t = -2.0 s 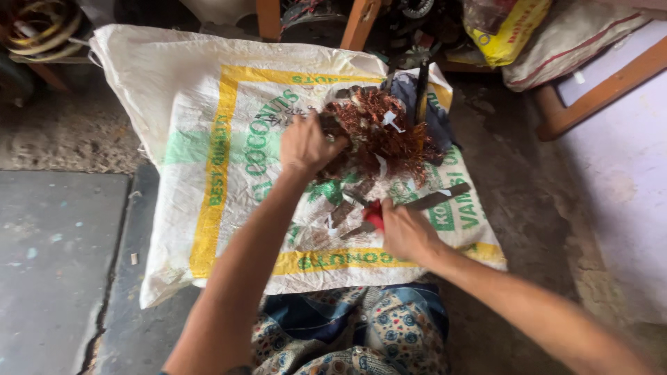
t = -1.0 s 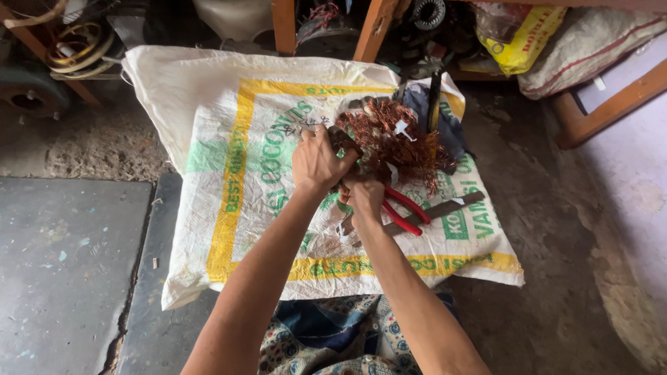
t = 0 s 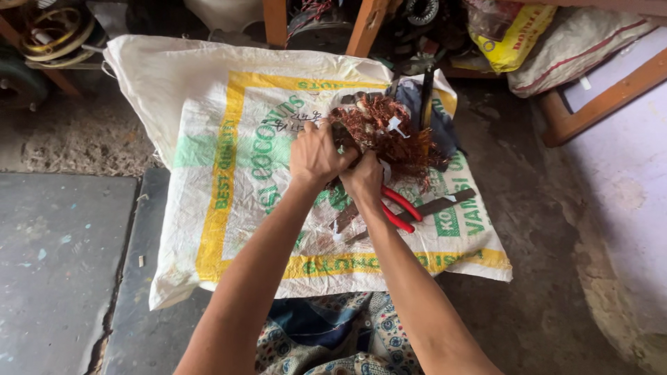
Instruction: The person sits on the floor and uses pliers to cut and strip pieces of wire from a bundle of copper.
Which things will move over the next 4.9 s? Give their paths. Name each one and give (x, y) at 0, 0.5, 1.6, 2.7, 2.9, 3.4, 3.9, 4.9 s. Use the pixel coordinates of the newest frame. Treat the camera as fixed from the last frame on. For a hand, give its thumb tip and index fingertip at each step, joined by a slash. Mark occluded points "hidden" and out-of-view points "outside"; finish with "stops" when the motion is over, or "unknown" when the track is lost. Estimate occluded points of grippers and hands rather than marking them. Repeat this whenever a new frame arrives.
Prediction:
red-handled pliers: (390, 202) (390, 202) (374, 201) (371, 199) (370, 199) (367, 202) (354, 201) (356, 193)
left hand: (355, 153)/(319, 118) (356, 156)/(322, 130) (354, 157)/(318, 122) (356, 157)/(320, 119) (356, 157)/(320, 118) (358, 159)/(319, 118) (343, 146)/(306, 123) (344, 146)/(306, 128)
right hand: (342, 166)/(357, 160) (356, 170)/(352, 172) (385, 215)/(389, 198) (376, 214)/(367, 209) (375, 215)/(365, 207) (369, 217)/(370, 209) (351, 209)/(353, 211) (367, 206)/(372, 189)

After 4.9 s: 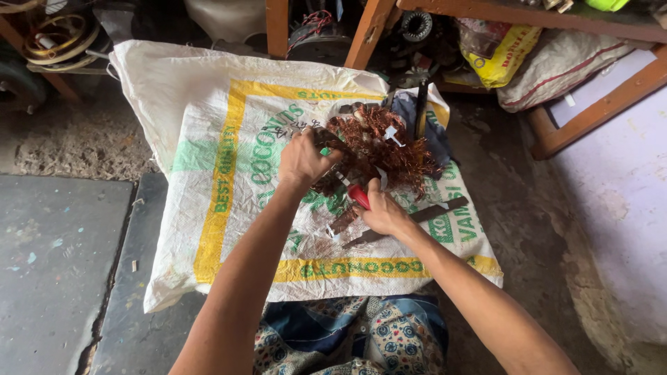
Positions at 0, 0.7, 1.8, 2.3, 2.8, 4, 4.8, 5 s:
red-handled pliers: (359, 196) (358, 192) (408, 214) (408, 214) (408, 214) (408, 214) (384, 192) (383, 195)
left hand: (345, 151)/(308, 133) (349, 153)/(311, 135) (357, 157)/(317, 136) (355, 155)/(321, 136) (356, 154)/(318, 138) (356, 154)/(320, 130) (359, 157)/(321, 122) (356, 155)/(317, 122)
right hand: (367, 211)/(371, 194) (350, 217)/(368, 215) (362, 184)/(385, 162) (348, 171)/(363, 146) (345, 166)/(363, 150) (338, 190)/(341, 173) (368, 204)/(388, 189) (372, 203)/(395, 185)

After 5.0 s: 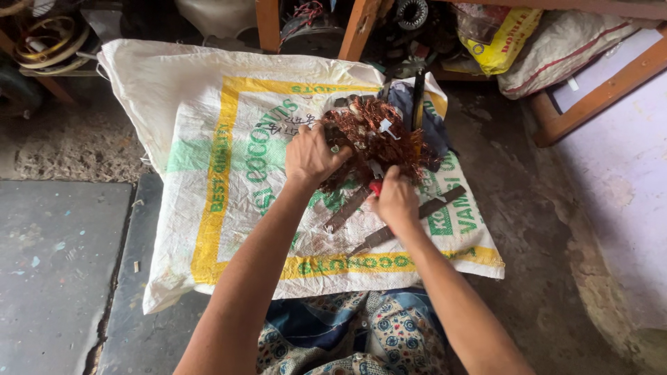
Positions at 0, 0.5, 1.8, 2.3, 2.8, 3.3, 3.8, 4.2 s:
red-handled pliers: (376, 187) (368, 186) (364, 198) (359, 199) (358, 203) (360, 204) (359, 197) (363, 198)
left hand: (351, 149)/(311, 117) (347, 149)/(306, 122) (341, 147)/(309, 124) (342, 145)/(311, 133) (347, 150)/(309, 131) (343, 147)/(309, 122) (348, 151)/(309, 125) (347, 152)/(306, 133)
right hand: (369, 197)/(391, 178) (374, 205)/(381, 203) (382, 221)/(372, 211) (372, 215)/(367, 209) (366, 211)/(371, 202) (356, 221)/(369, 220) (373, 218)/(374, 213) (378, 217)/(370, 206)

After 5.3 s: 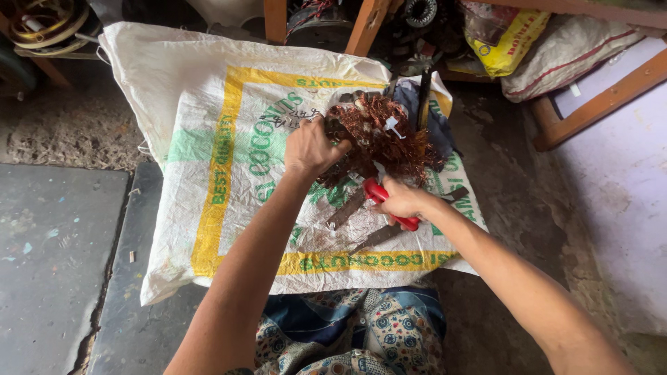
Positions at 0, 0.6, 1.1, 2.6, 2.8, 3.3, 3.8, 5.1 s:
right hand: (379, 209)/(386, 193) (362, 215)/(383, 208) (366, 218)/(389, 213) (392, 215)/(384, 204) (392, 216)/(383, 209) (386, 211)/(382, 205) (375, 203)/(376, 206) (371, 213)/(375, 199)

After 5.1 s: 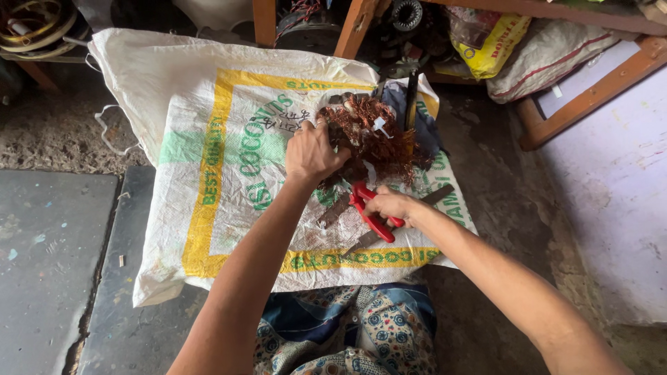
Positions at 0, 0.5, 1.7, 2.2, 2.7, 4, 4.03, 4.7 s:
left hand: (350, 152)/(318, 127) (335, 142)/(317, 124) (331, 141)/(309, 127) stops
right hand: (366, 213)/(370, 199) (368, 218)/(371, 213) (387, 215)/(379, 212) (382, 216)/(374, 211) (371, 210)/(379, 197) (356, 220)/(379, 216) (357, 220)/(379, 217) (384, 209)/(381, 204)

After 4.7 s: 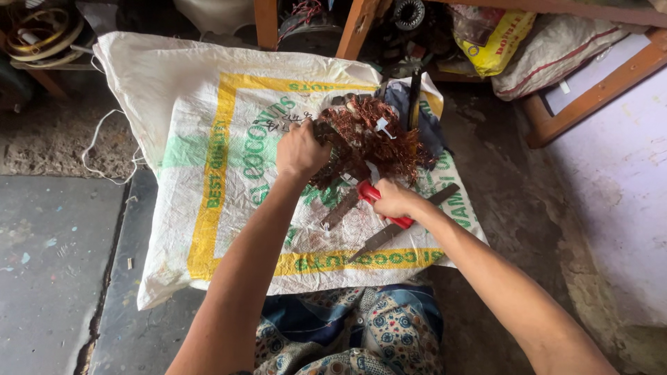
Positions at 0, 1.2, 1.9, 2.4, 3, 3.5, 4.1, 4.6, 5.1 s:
red-handled pliers: (370, 194) (370, 197) (366, 195) (366, 194) (365, 194) (357, 205) (375, 198) stops
right hand: (382, 209)/(378, 204) (375, 211)/(376, 213) (353, 215)/(370, 212) (351, 216)/(373, 211) (356, 219)/(374, 213) (353, 224)/(353, 220) (382, 213)/(379, 211) (372, 210)/(372, 209) (371, 210)/(375, 211)

